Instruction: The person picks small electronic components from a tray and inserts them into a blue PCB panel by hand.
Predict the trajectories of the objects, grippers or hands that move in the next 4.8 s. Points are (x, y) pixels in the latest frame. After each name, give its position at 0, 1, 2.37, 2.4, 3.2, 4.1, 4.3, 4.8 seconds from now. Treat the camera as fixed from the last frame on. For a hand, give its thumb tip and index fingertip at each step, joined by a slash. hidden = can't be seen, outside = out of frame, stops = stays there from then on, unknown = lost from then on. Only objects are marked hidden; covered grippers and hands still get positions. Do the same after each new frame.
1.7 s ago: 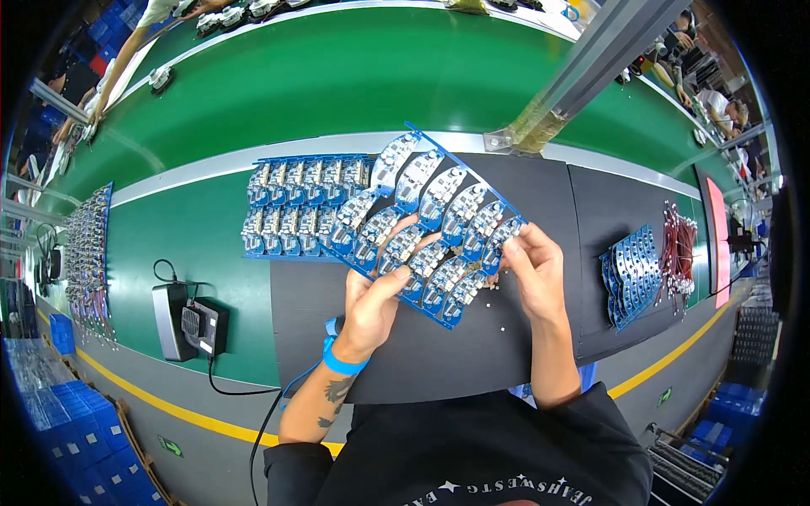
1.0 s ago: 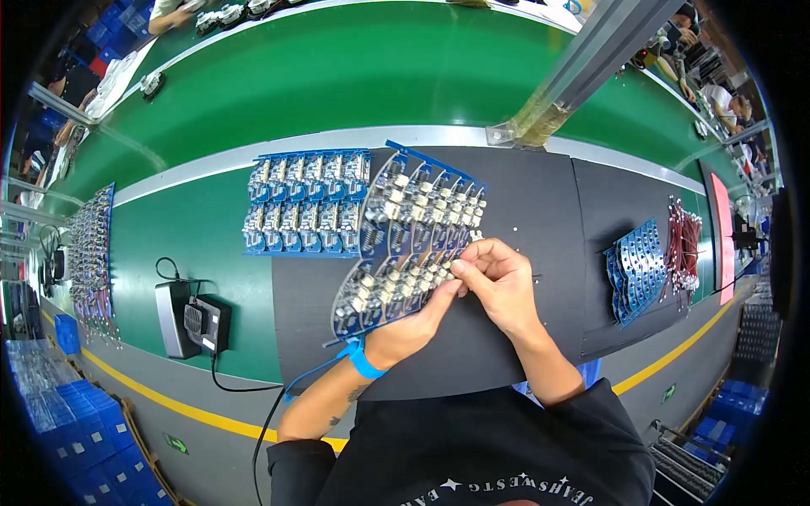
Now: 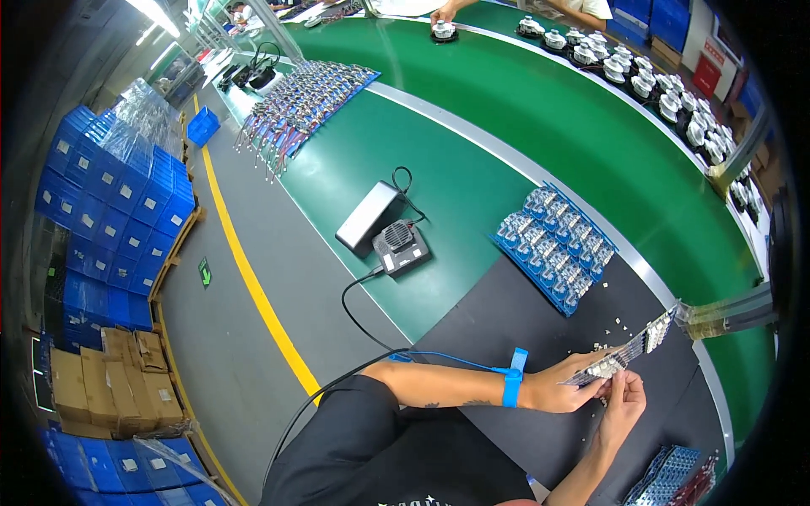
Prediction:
blue PCB panel: (629, 352) (628, 355) (601, 366) (600, 365) (600, 380) (607, 383) stops
left hand: (604, 378)/(624, 360) (605, 402)/(628, 378) (590, 383)/(606, 375) (590, 384)/(606, 376) (580, 390)/(622, 360) (580, 394)/(624, 362) (585, 396)/(622, 360) (585, 401)/(624, 358)
right hand: (620, 371)/(615, 376) (630, 387)/(631, 390) (608, 378)/(610, 382) (609, 378)/(612, 382) (596, 386)/(600, 386) (592, 393)/(598, 393) (597, 394)/(605, 392) (592, 399)/(601, 397)

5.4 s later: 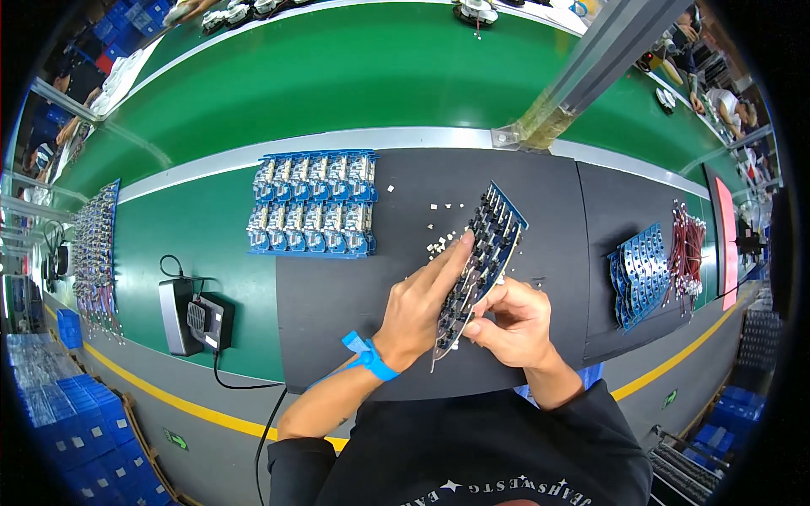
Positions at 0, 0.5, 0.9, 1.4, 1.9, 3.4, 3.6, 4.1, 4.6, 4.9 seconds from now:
blue PCB panel: (478, 271) (480, 272) (436, 240) (412, 228) (425, 234) (410, 224) (425, 250) (442, 274) (431, 258) (421, 261)
left hand: (467, 298)/(465, 234) (470, 300)/(466, 235) (454, 285)/(461, 266) (463, 291)/(428, 221) (426, 299)/(428, 254) (444, 275)/(436, 239) (453, 281)/(449, 257) (446, 284)/(449, 274) (446, 285)/(448, 276) (439, 282)/(440, 272)
right hand: (461, 325)/(471, 314) (464, 326)/(474, 312) (473, 304)/(488, 297) (486, 255)/(483, 235) (495, 253)/(486, 233) (508, 238)/(506, 233) (497, 235)/(495, 236) (488, 236)/(484, 245) (492, 240)/(490, 239) (481, 239)/(481, 242)

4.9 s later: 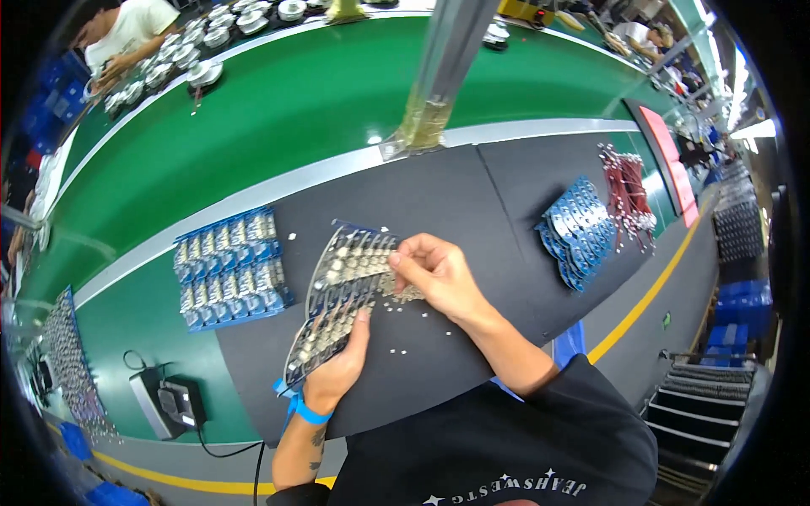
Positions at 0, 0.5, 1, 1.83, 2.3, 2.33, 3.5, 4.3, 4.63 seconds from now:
blue PCB panel: (339, 297) (362, 298) (391, 299) (368, 288) (390, 295) (388, 298) (392, 303) (418, 286) (416, 276)
left hand: (362, 312)/(360, 302) (374, 314)/(372, 306) (383, 331)/(376, 290) (375, 316)/(372, 295) (377, 309)/(377, 301) (377, 310)/(377, 302) (382, 325)/(379, 287) (399, 322)/(383, 278) (392, 315)/(382, 274)
right hand: (392, 258)/(394, 260) (400, 262)/(405, 262) (406, 254)/(408, 258) (405, 255)/(407, 251) (403, 262)/(405, 264) (403, 261)/(405, 263) (410, 260)/(411, 260) (442, 247)/(439, 246) (441, 240)/(436, 232)

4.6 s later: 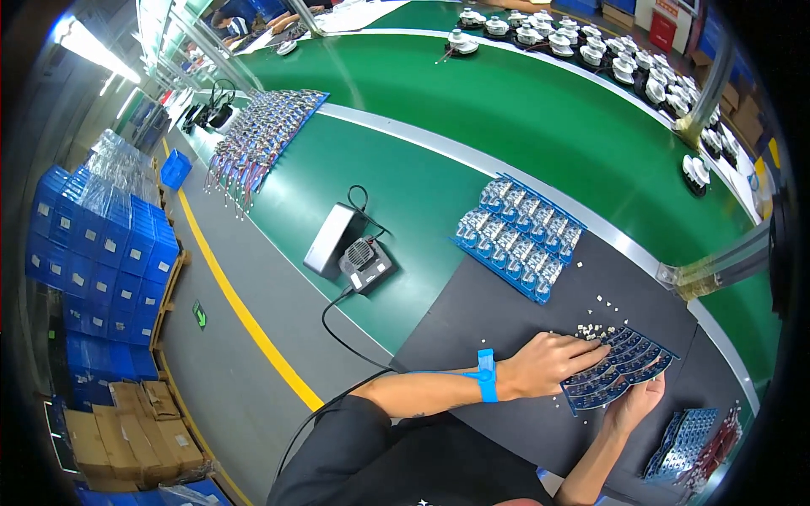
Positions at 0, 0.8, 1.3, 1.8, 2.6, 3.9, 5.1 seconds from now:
blue PCB panel: (615, 367) (618, 371) (595, 357) (591, 361) (594, 364) (584, 352) (518, 234)
left hand: (576, 375)/(606, 345) (581, 379)/(606, 348) (571, 362)/(593, 349) (570, 363)/(597, 339) (570, 361)/(598, 340) (577, 356)/(592, 330) (513, 241)/(499, 261)
right hand: (646, 360)/(645, 353) (647, 361)/(647, 359) (635, 355)/(633, 350) (635, 366)/(634, 361) (642, 365)/(639, 361) (632, 348)/(637, 337) (638, 328)/(625, 343)

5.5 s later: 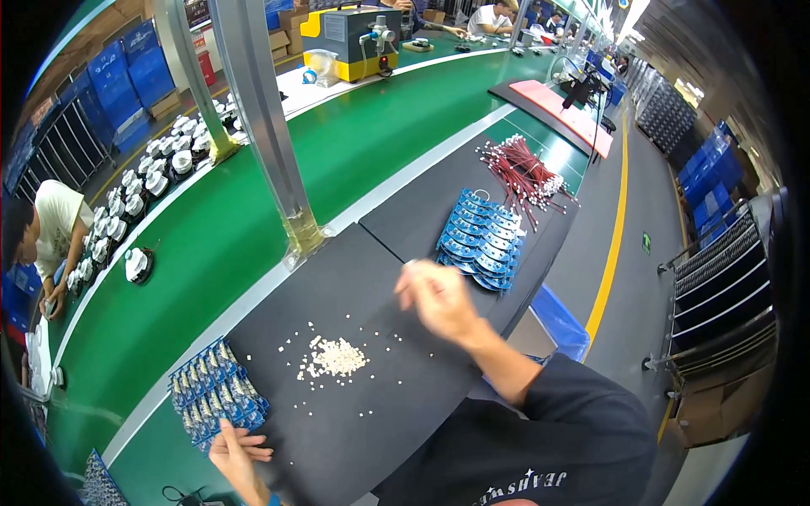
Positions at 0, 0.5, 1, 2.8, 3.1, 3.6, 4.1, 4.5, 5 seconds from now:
blue PCB panel: (482, 238) (481, 237) (484, 230) (383, 276) (370, 281) stops
left hand: (213, 423)/(237, 432) (306, 401)/(314, 401) (393, 400)/(348, 352) (361, 416)/(311, 393) (321, 420)/(271, 411) (348, 420)/(298, 400) (356, 356)/(299, 332) (384, 399)/(313, 356) (379, 385)/(317, 340)
right hand: (407, 274)/(402, 289) (509, 234)/(521, 234) (516, 228)/(524, 224) (429, 241)/(425, 239) (422, 245)/(428, 228) (282, 370)/(262, 360) (394, 330)/(378, 319) (378, 380)/(365, 351) (428, 292)/(435, 279)

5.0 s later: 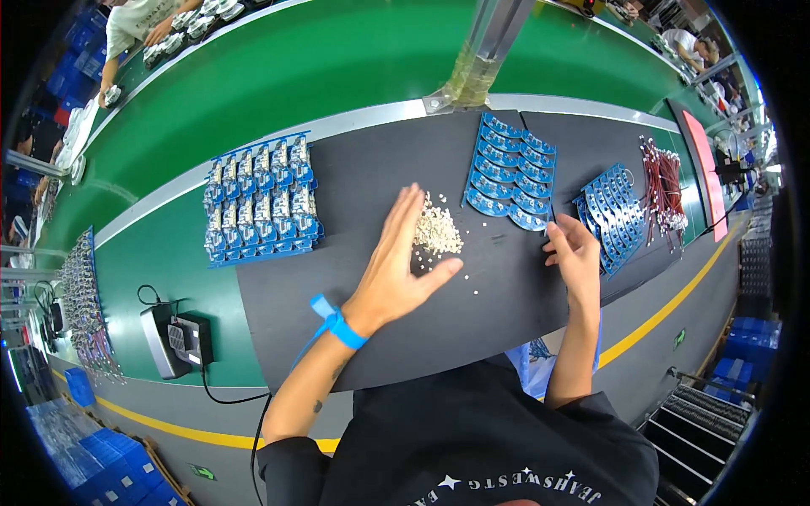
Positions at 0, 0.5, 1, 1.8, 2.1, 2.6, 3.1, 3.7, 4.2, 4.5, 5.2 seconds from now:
blue PCB panel: (511, 173) (514, 161) (480, 221) (360, 196) (359, 209) (397, 214) (407, 216) (412, 213) (407, 206) (428, 217) (361, 193)
pile of small white connectors: (434, 231) (447, 228) (437, 228) (410, 225) stops
left hand: (465, 283)/(425, 197) (476, 251)/(448, 181) (432, 227)/(464, 198) (398, 238)/(372, 195) (412, 254)/(405, 221) (407, 243)/(400, 214) (412, 253)/(415, 233) (412, 246)/(416, 212) (410, 245)/(404, 209) (419, 249)/(405, 197) (388, 222)/(390, 214)
right hand: (550, 225)/(557, 218) (552, 193)/(546, 194) (583, 223)/(560, 230) (431, 206)/(441, 196) (419, 224)/(423, 221) (421, 225)/(425, 228) (422, 228)/(424, 226) (421, 234)/(422, 229) (434, 236)/(438, 237) (417, 249)/(420, 235) (433, 237)/(433, 234)

